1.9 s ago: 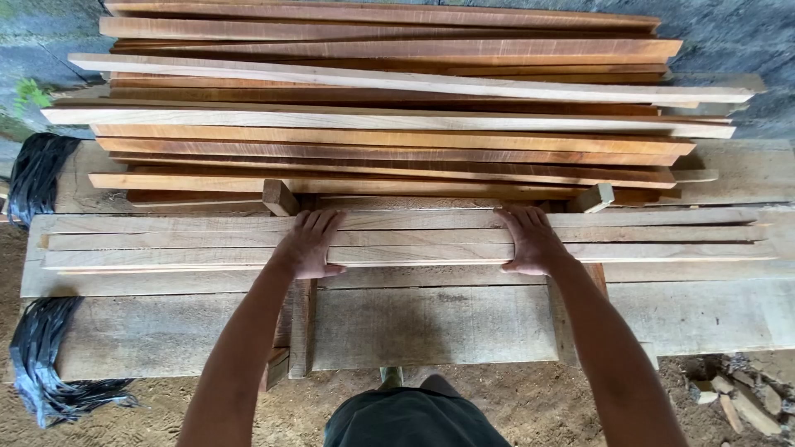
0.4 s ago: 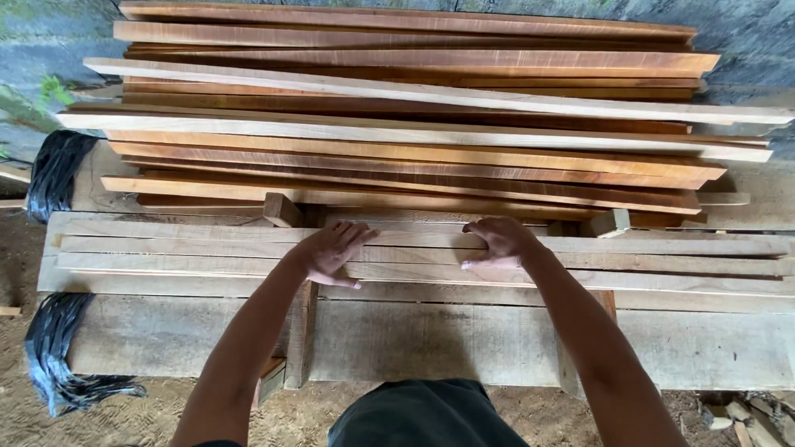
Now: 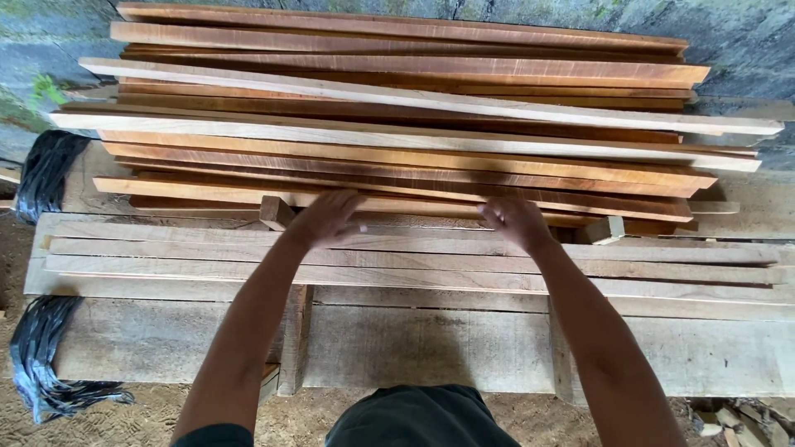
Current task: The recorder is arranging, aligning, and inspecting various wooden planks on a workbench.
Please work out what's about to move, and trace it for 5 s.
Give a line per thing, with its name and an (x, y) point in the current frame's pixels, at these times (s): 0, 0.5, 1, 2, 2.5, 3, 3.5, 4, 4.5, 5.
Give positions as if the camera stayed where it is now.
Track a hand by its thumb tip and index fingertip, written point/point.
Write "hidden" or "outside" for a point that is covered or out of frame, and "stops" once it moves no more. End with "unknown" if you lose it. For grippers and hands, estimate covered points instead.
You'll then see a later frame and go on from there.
pale pinkish wooden plank: (400, 139) (411, 148) (412, 150) (422, 129) (413, 206) (405, 298) (402, 313) (407, 313) (408, 300) (410, 301)
left hand: (362, 227)/(369, 196) (341, 155)/(332, 129) (331, 133)/(328, 118) (346, 141)/(336, 97) (345, 218)/(321, 191) (334, 312)/(316, 287) (343, 328)/(328, 308) (333, 329)/(331, 314) (333, 309)/(331, 307) (380, 316)/(398, 307)
right hand: (482, 212)/(488, 216) (502, 159)/(514, 139) (505, 142)/(510, 133) (512, 147)/(533, 113) (511, 223)/(535, 196) (491, 311)/(509, 289) (479, 327)/(493, 308) (491, 333)/(505, 318) (493, 313)/(501, 308) (435, 315)/(437, 305)

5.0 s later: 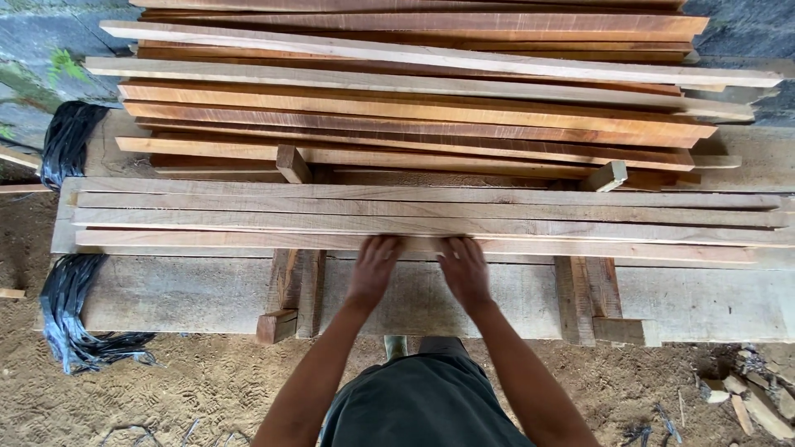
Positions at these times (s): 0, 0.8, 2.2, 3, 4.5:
left hand: (386, 254)/(403, 243) (341, 249)/(347, 243) (368, 240)/(362, 178) (409, 239)/(413, 185) (413, 241)/(416, 185)
right hand: (438, 253)/(440, 242) (515, 265)/(527, 246) (473, 240)/(472, 181) (471, 241)/(471, 183) (489, 242)/(494, 181)

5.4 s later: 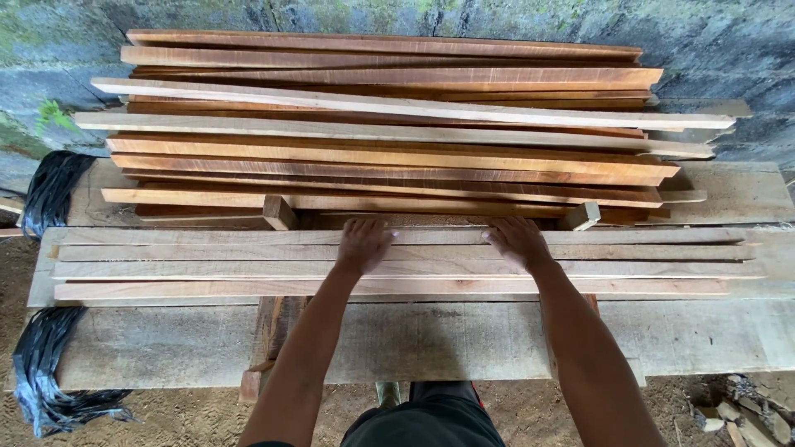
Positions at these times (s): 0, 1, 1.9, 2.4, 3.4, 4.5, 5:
bowed pale wooden plank: (410, 108) (418, 102) (412, 158) (410, 241) (410, 299) (415, 289) (414, 287)
left hand: (395, 234)/(389, 222) (332, 120)/(326, 102) (324, 173)/(313, 144) (308, 235)/(309, 236) (345, 306)/(333, 287) (343, 295)/(342, 285) (360, 291)/(362, 284)
right hand: (486, 235)/(490, 223) (499, 131)/(509, 107) (522, 172)/(534, 151) (538, 227)/(541, 230) (508, 307)/(518, 290) (507, 296)/(516, 287) (487, 292)/(486, 283)

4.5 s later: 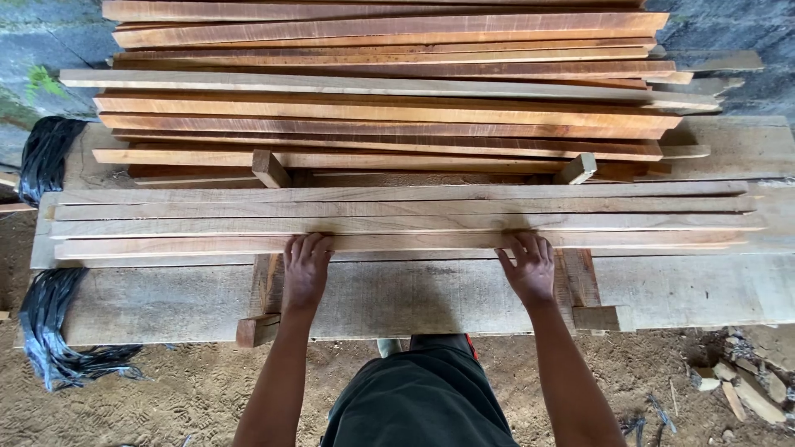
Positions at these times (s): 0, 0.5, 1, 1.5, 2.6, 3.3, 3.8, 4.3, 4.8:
cream wooden plank: (390, 86) (390, 86) (390, 86) (390, 86) (390, 86) (390, 86) (387, 93) (395, 90) (399, 119)
left hand: (333, 252)/(332, 241) (350, 248)/(352, 241) (334, 256)/(327, 242) (356, 249)/(353, 202) (372, 235)/(358, 197) (328, 112)/(327, 105) (327, 106)/(324, 85) (325, 107)/(317, 79) (310, 124)/(309, 108)
right hand: (497, 249)/(506, 239) (477, 245)/(476, 237) (486, 253)/(496, 238) (466, 230)/(480, 183) (473, 202)/(478, 179) (480, 115)/(483, 111) (485, 103)/(493, 86) (487, 102)/(502, 81) (509, 132)/(525, 111)

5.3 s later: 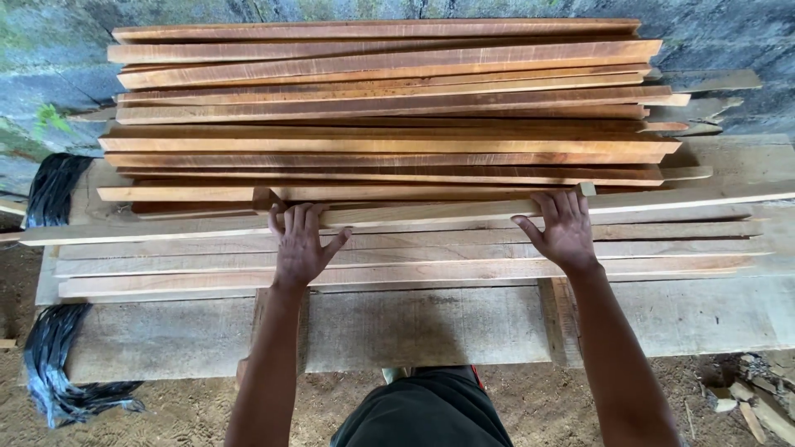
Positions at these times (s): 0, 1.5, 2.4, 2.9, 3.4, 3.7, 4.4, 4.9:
cream wooden plank: (412, 215) (413, 279) (413, 273) (411, 283) (411, 276) stops
left hand: (349, 231)/(324, 208) (347, 290)/(338, 273) (337, 284)/(332, 270) (337, 287)/(325, 275) (336, 291)/(325, 274) (342, 290)/(329, 272) (340, 284)/(326, 266) (341, 286)/(332, 271)
right hand: (514, 218)/(532, 195) (496, 286)/(513, 267) (505, 278)/(518, 264) (509, 284)/(520, 273) (499, 281)/(511, 262) stops

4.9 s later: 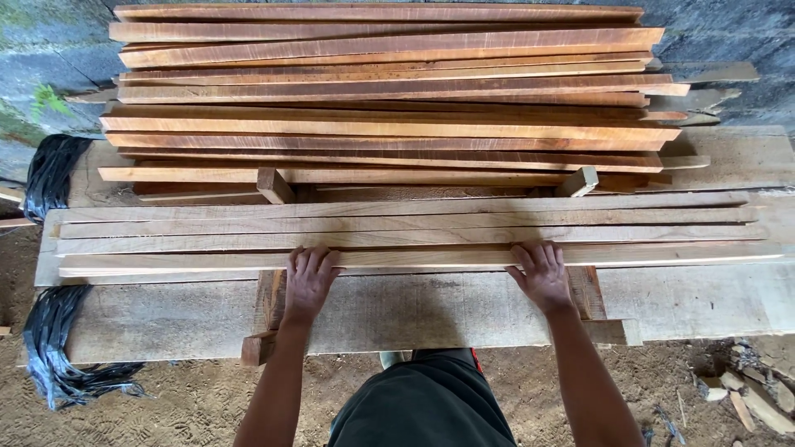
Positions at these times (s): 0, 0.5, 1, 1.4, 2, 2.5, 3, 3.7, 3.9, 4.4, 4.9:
left hand: (344, 269)/(336, 253) (349, 269)/(335, 256) (368, 267)/(348, 221) (381, 271)/(370, 210) (335, 271)/(344, 212) (361, 275)/(362, 211) (369, 273)/(375, 213) (368, 273)/(376, 210) (353, 274)/(365, 207) (350, 274)/(362, 210) (439, 271)/(430, 210)
right hand: (505, 267)/(514, 249) (508, 267)/(516, 249) (490, 266)/(496, 212) (477, 267)/(483, 214) (502, 266)/(484, 211) (478, 271)/(468, 212) (480, 270)/(471, 214) (483, 269)/(471, 214) (493, 271)/(484, 205) (501, 273)/(495, 207) (503, 272)/(496, 205)

